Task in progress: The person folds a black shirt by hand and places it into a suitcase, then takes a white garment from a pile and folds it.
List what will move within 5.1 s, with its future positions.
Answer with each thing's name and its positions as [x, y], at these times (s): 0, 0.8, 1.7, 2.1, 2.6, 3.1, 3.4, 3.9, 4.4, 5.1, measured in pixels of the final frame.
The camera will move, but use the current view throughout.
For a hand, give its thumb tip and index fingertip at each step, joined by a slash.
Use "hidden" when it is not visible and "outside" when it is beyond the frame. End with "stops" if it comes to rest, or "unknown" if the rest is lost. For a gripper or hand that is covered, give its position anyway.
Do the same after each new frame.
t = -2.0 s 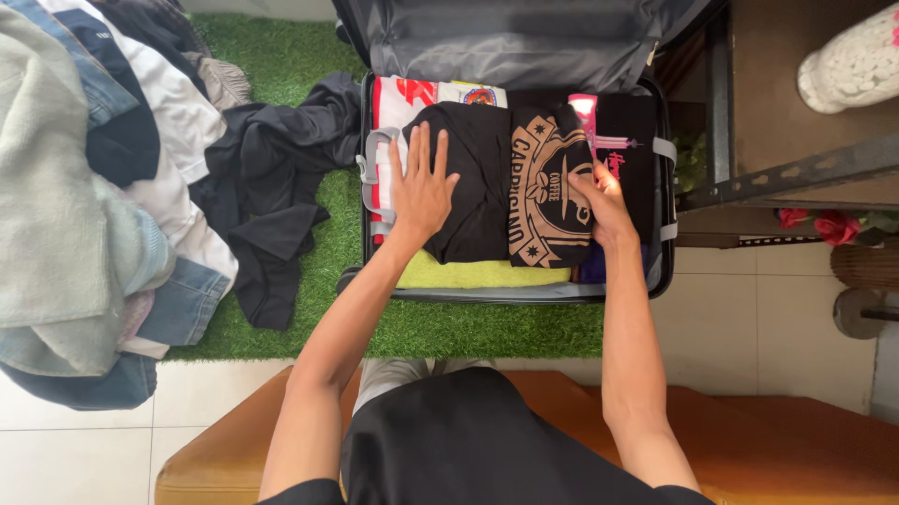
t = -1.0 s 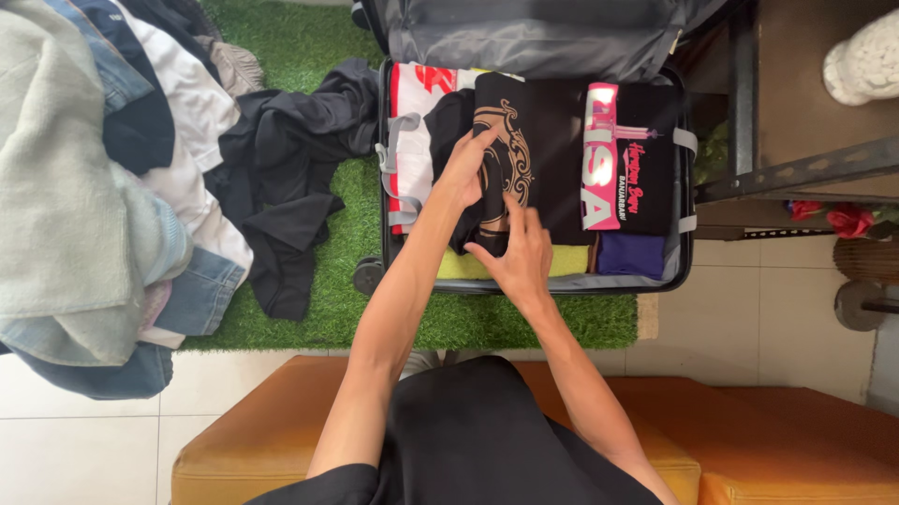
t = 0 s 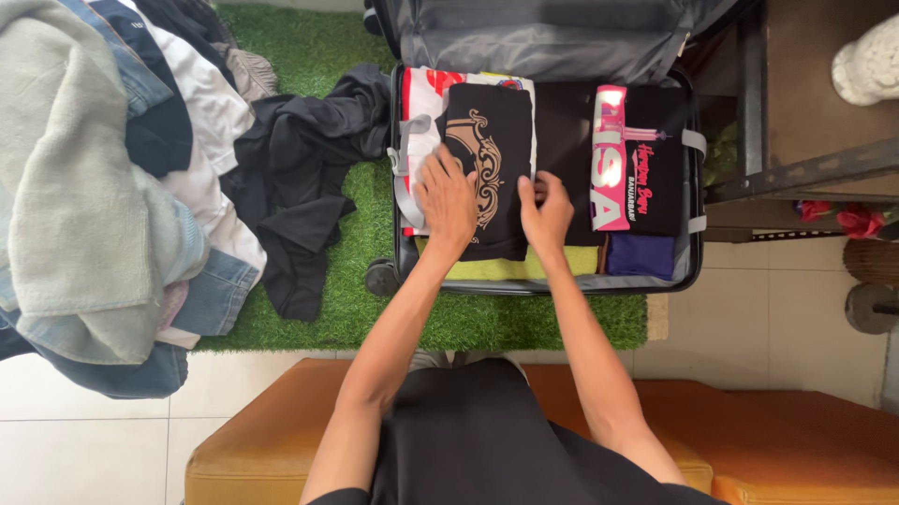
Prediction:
black shirt with tan print: [487, 168] [539, 148] [570, 147] [572, 150] [571, 146] [573, 146] [570, 154] stops
left hand: [475, 174]/[444, 147] [520, 142]/[508, 127] [570, 219]/[565, 178] [547, 230]/[560, 219] [536, 244]/[540, 237] [535, 229]/[561, 209] [545, 223]/[570, 198] [534, 138]/[533, 113] [521, 132]/[517, 90] [577, 134]/[564, 88]
right hand: [524, 177]/[532, 173] [549, 138]/[584, 118] [581, 130]/[615, 103] [587, 230]/[595, 209] [589, 239]/[590, 231] [623, 155]/[626, 146] [553, 105]/[571, 73] [547, 105]/[550, 76] [538, 103]/[542, 73] [557, 180]/[592, 147]

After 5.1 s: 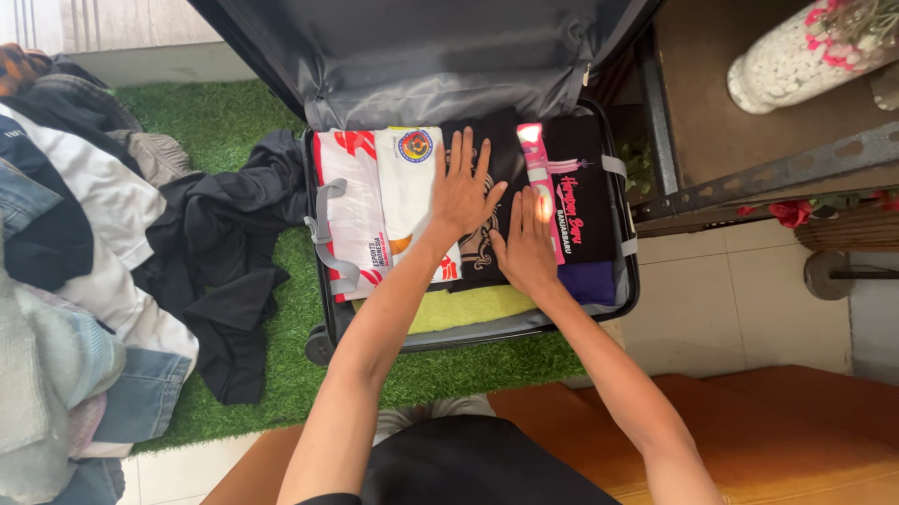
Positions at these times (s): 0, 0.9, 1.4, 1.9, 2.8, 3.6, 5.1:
black shirt with tan print: [496, 201] [485, 197] [479, 192] [483, 198] [483, 196] [485, 196] [458, 234]
left hand: [502, 183]/[482, 140] [518, 160]/[492, 124] [521, 170]/[502, 126] [519, 242]/[481, 177] [450, 129]/[441, 120] [446, 137]/[443, 125] [398, 278]/[388, 251]
right hand: [491, 231]/[520, 193] [502, 236]/[508, 211] [514, 221]/[518, 213] [520, 213]/[527, 213] [513, 125]/[515, 124] [497, 113]/[510, 135] [514, 225]/[529, 198]

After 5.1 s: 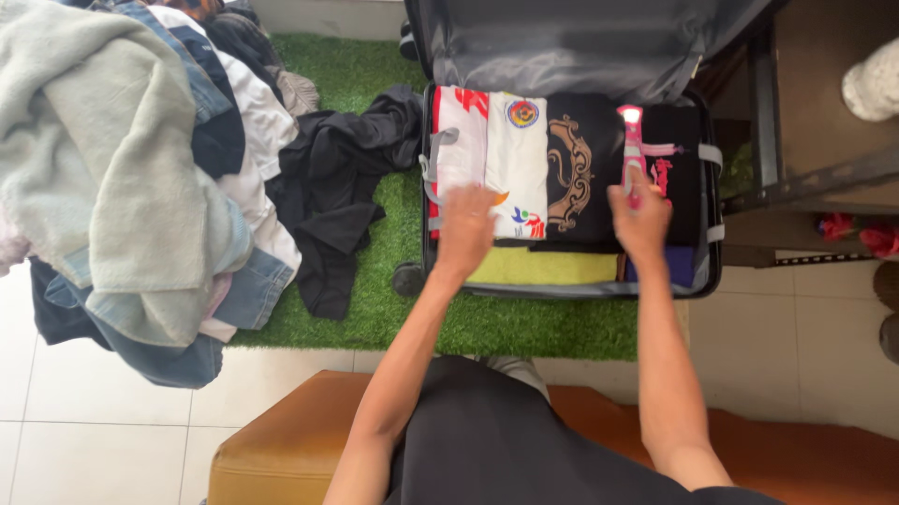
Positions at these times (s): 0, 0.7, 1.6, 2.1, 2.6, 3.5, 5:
open black suitcase: [572, 188] [572, 188] [568, 186] [554, 191] [533, 180] [536, 173] [531, 180]
black shirt with white logo: [333, 189] [333, 189] [333, 189] [333, 189] [333, 189] [341, 182] [341, 223]
left hand: [497, 218]/[495, 191] [351, 189]/[347, 172] [434, 205]/[425, 190] [415, 212]/[410, 201] [396, 193]/[390, 184] [366, 163]/[339, 114] [354, 233]/[332, 224]
right hand: [613, 192]/[632, 169] [657, 244]/[680, 229] [711, 243]/[732, 237] [701, 241]/[710, 227] [672, 230]/[683, 219] [682, 219]/[683, 216] [673, 245]/[680, 235]

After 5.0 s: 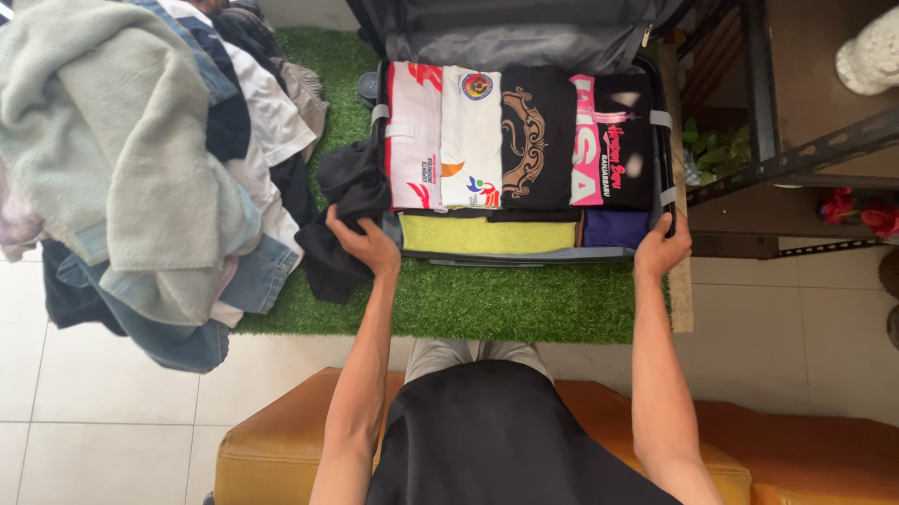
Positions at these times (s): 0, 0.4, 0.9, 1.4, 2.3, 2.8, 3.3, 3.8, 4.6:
open black suitcase: [527, 159] [530, 178] stops
black shirt with white logo: [346, 210] [345, 209] [414, 230] [500, 207] [545, 206] [568, 232] [530, 272] [516, 246] [510, 265]
left hand: [357, 211]/[336, 203] [357, 206]/[333, 203] [401, 206]/[382, 163] [427, 218]/[399, 192] [372, 167]/[375, 141] [405, 199]/[397, 175] [582, 236]/[562, 190] [516, 210]/[512, 220] [530, 226]/[527, 209]
right hand: [668, 215]/[674, 206] [632, 209]/[652, 201] [445, 207]/[462, 151] [614, 137]/[588, 126] [731, 156]/[731, 136] [718, 135]/[724, 123] [583, 206]/[583, 164] [553, 252]/[571, 245] [567, 236]/[578, 212]

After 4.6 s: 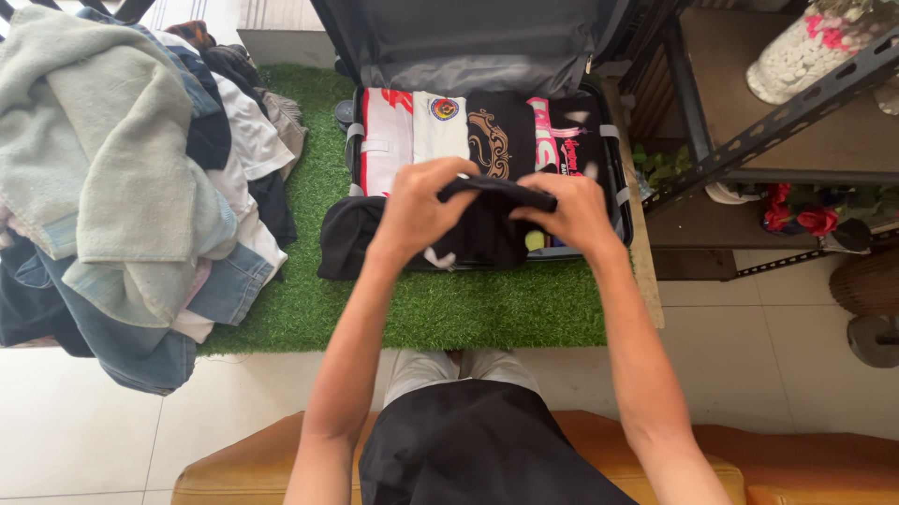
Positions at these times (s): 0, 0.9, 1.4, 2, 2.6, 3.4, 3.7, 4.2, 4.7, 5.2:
black shirt with white logo: [464, 224] [445, 203] [365, 212] [302, 260] [528, 250] [483, 284] [489, 284] [481, 173] [476, 35] [472, 118]
left hand: [478, 189]/[474, 174] [434, 161]/[435, 137] [304, 178]/[290, 150] [70, 239]/[14, 198] [277, 228]/[280, 215] [308, 299]/[323, 284] [322, 270]/[332, 260] [259, 62]/[276, 53] unknown
right hand: [518, 211]/[524, 187] [444, 228]/[454, 201] [418, 229]/[423, 209] [450, 279]/[460, 265] [735, 202]/[742, 183] [630, 287]/[632, 268] [641, 281]/[645, 261] [680, 89]/[629, 115] outside [653, 156]/[654, 151]

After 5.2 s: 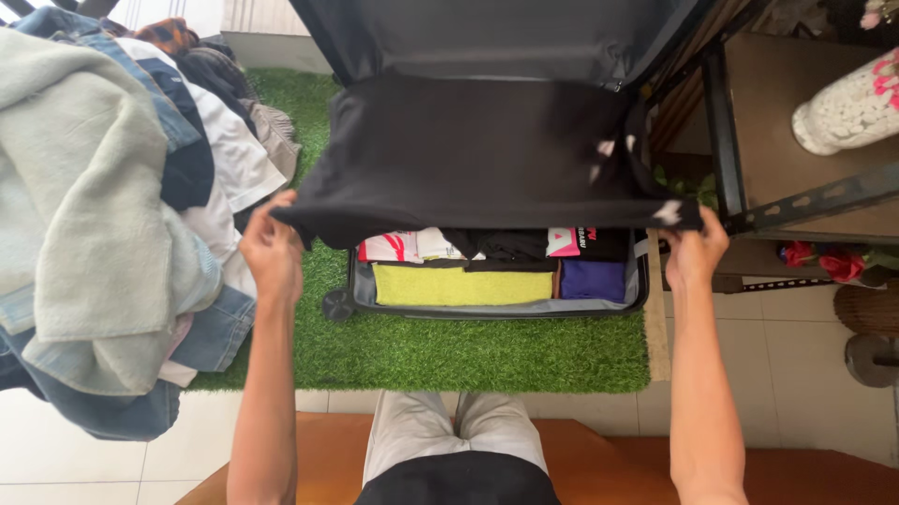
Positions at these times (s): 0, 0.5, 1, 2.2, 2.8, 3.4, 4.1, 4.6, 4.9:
black shirt with white logo: [485, 157] [485, 188] [482, 200] [487, 233] [486, 219] [482, 225] [484, 260] stops
left hand: [284, 206]/[290, 197] [288, 253]/[301, 250] [311, 297]/[319, 284] [311, 352]/[279, 330] [343, 103]/[341, 98] [364, 125]/[345, 126] [338, 254]/[342, 229] [370, 238]/[386, 210] [351, 236]/[366, 204]
right hand: [681, 208]/[683, 202] [673, 270]/[686, 258] [673, 275]/[671, 273] [678, 326]/[682, 323] [640, 128]/[640, 120] [634, 111]/[642, 109] [650, 268]/[655, 253] [656, 261]/[666, 251] [646, 274]/[648, 252]

